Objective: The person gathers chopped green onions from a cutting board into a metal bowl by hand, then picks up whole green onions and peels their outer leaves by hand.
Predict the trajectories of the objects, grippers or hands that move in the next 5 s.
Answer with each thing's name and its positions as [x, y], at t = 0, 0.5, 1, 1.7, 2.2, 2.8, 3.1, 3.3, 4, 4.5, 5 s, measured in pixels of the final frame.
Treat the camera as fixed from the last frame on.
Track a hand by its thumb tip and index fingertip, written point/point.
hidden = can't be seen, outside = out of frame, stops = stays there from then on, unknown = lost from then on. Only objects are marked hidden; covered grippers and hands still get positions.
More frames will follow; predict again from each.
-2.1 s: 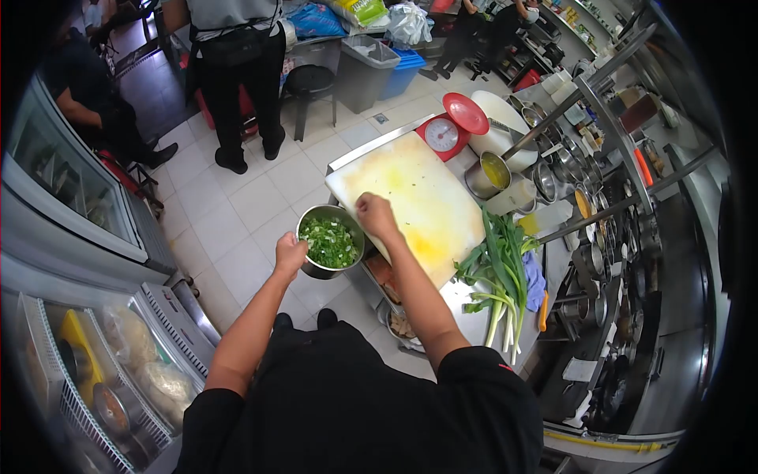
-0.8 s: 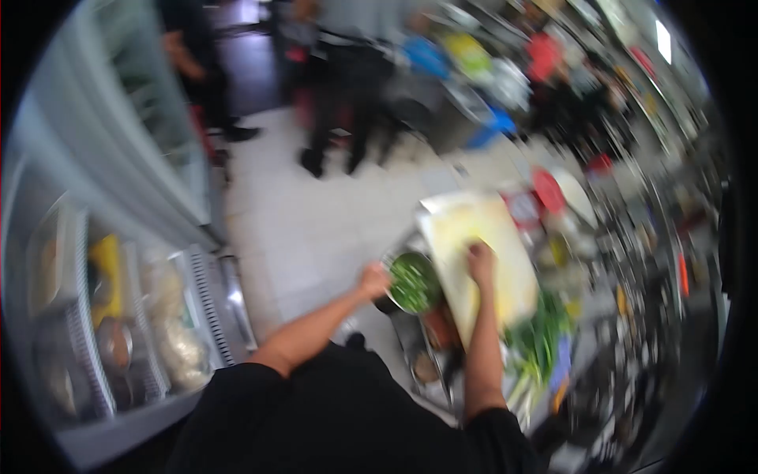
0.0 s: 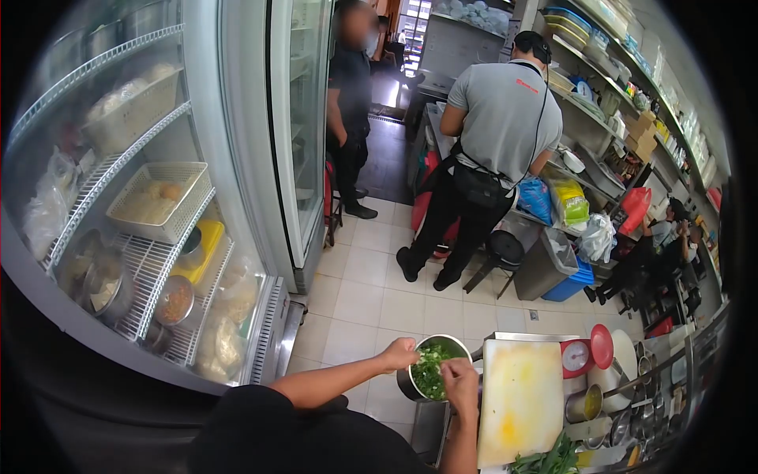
metal bowl of chopped green onions: [434, 369] [535, 380] [544, 390] [545, 395] [542, 389] [546, 393] stops
left hand: [420, 357]/[417, 356] [519, 365]/[517, 364] [542, 368]/[546, 360] [543, 378]/[553, 369] [529, 400]/[538, 394] [529, 397]/[541, 389] [530, 395]/[545, 386] stops
right hand: [446, 368]/[445, 364] [558, 369]/[558, 363] [582, 381]/[576, 368] [568, 382]/[571, 376] [557, 388]/[555, 384] [565, 377]/[558, 388] stops

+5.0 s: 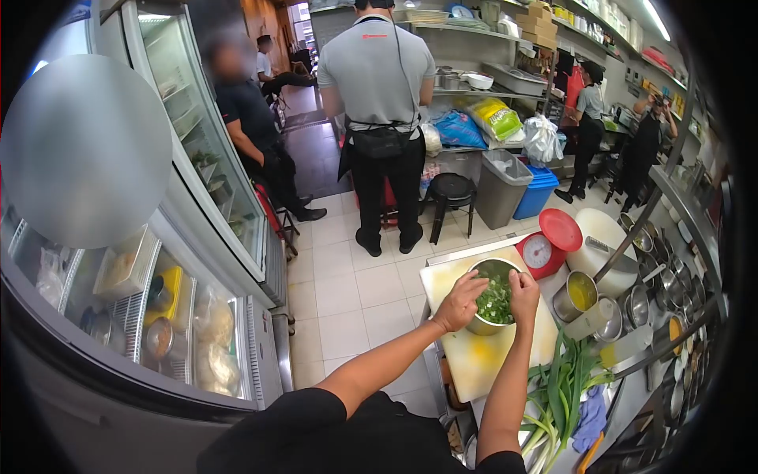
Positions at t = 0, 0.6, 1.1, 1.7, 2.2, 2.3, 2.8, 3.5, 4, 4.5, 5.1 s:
left hand: [472, 303]/[485, 286] [472, 303]/[486, 286] [472, 303]/[487, 287] [471, 304]/[485, 287] [472, 303]/[485, 285] [472, 302]/[486, 284] [477, 302]/[491, 287] [471, 302]/[483, 284] [471, 303]/[483, 285] [478, 300]/[486, 281] [296, 267]/[295, 237]

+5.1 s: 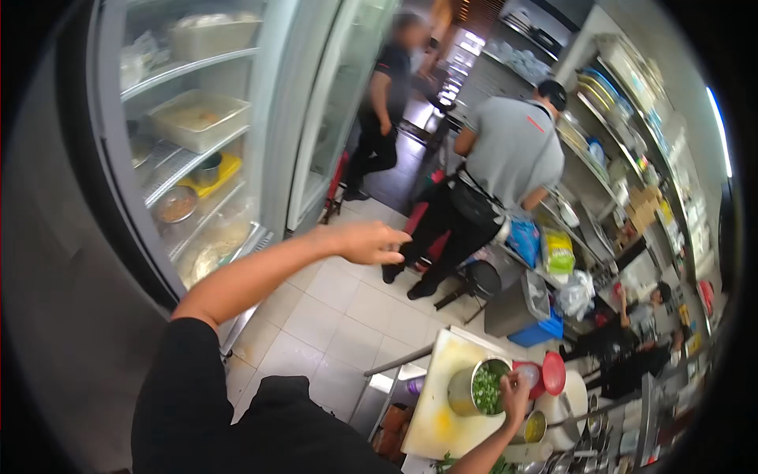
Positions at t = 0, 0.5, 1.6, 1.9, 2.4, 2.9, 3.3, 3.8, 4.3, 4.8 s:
left hand: [396, 266]/[408, 241] [280, 203]/[290, 170] outside unknown
right hand: [507, 381]/[511, 384] [507, 373]/[507, 375] [504, 394]/[499, 392] [506, 394]/[501, 392] [512, 395]/[507, 394] [508, 387]/[502, 392] [500, 379]/[497, 396] [507, 384]/[500, 396] [505, 386]/[503, 387] [509, 384]/[503, 390]

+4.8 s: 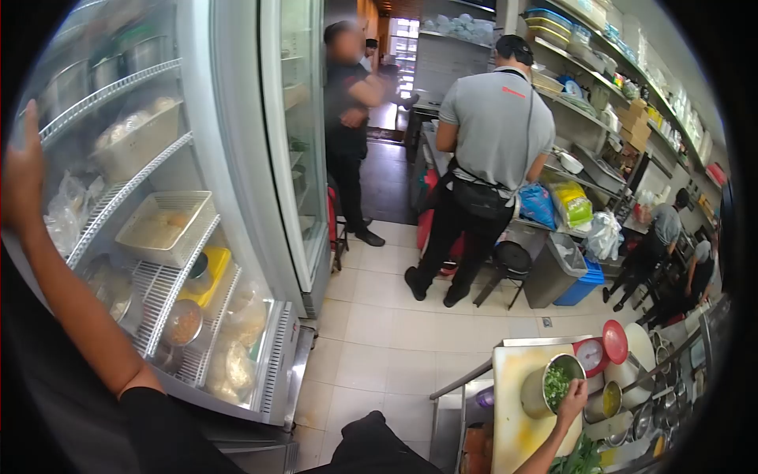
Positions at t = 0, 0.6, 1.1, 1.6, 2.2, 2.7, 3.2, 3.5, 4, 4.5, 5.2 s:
right hand: [577, 380]/[573, 388] [569, 379]/[568, 391] [567, 380]/[567, 390] [570, 383]/[567, 383] [566, 383]/[564, 382] [566, 380]/[564, 381] [583, 375]/[580, 375] [581, 374]/[585, 370] [576, 457]/[570, 457] unknown

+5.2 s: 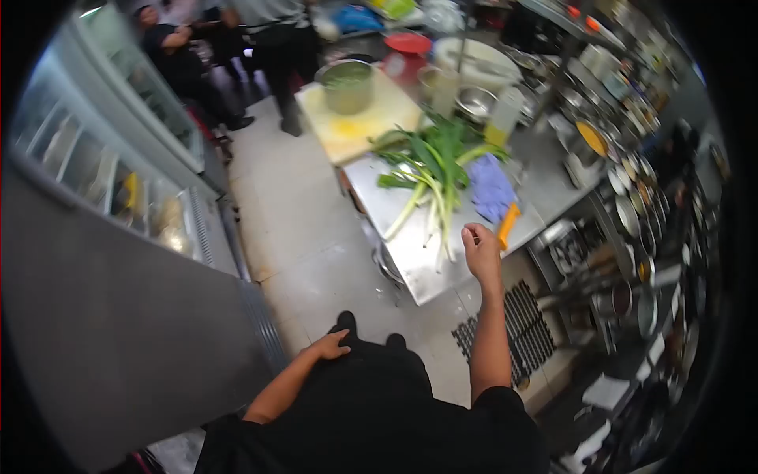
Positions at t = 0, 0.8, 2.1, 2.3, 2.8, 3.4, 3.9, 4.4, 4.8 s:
bunch of whole green onions: [445, 184] [451, 179] [363, 98] [340, 130] [296, 171] [285, 195] [281, 212] [253, 229] [262, 235]
left hand: [350, 347]/[347, 331] [311, 319]/[311, 322] [338, 55]/[357, 57] [298, 81]/[322, 79] [228, 130]/[246, 116] [218, 156]/[228, 147] [269, 185]/[275, 186] [241, 208]/[241, 196] [253, 219]/[255, 207]
right hand: [471, 237]/[473, 233] [455, 210]/[453, 209] [322, 35]/[320, 43] [292, 72]/[290, 78] [271, 176]/[268, 171] [262, 198]/[263, 208] [274, 211]/[272, 202] [380, 199]/[380, 193] [452, 174]/[447, 166]

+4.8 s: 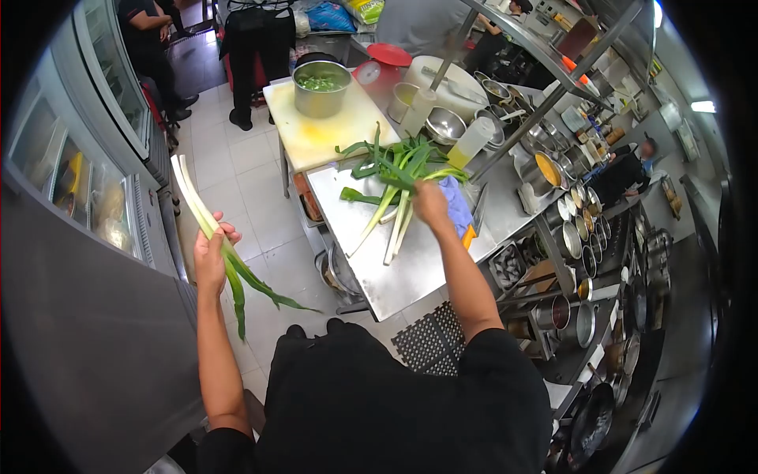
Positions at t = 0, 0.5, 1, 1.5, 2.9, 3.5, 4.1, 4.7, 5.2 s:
bunch of whole green onions: [221, 243] [211, 247] [235, 263] [243, 223] [246, 229] [238, 223] [219, 235] [186, 244] [221, 270]
whole green onion: [386, 201] [382, 205] [404, 170] [463, 44] [252, 226] [244, 219] [223, 231] [190, 237] [224, 263]
whole green onion: [403, 213] [403, 213] [403, 213] [403, 213] [403, 213] [403, 213] [403, 213] [412, 199] [435, 140]
left hand: [218, 228]/[219, 213] [208, 236]/[209, 221] [237, 251]/[233, 232] [246, 209]/[249, 195] [247, 217]/[242, 190] [277, 245]/[259, 217] [237, 230]/[227, 227] [203, 241]/[193, 235] [237, 265]/[229, 262]
right hand: [420, 195]/[416, 187] [398, 197]/[389, 188] [398, 171]/[394, 167] [483, 9]/[474, 1] [213, 202]/[217, 201] [209, 180]/[211, 184] [299, 211]/[299, 188] [418, 203]/[404, 187] [437, 141]/[438, 135]

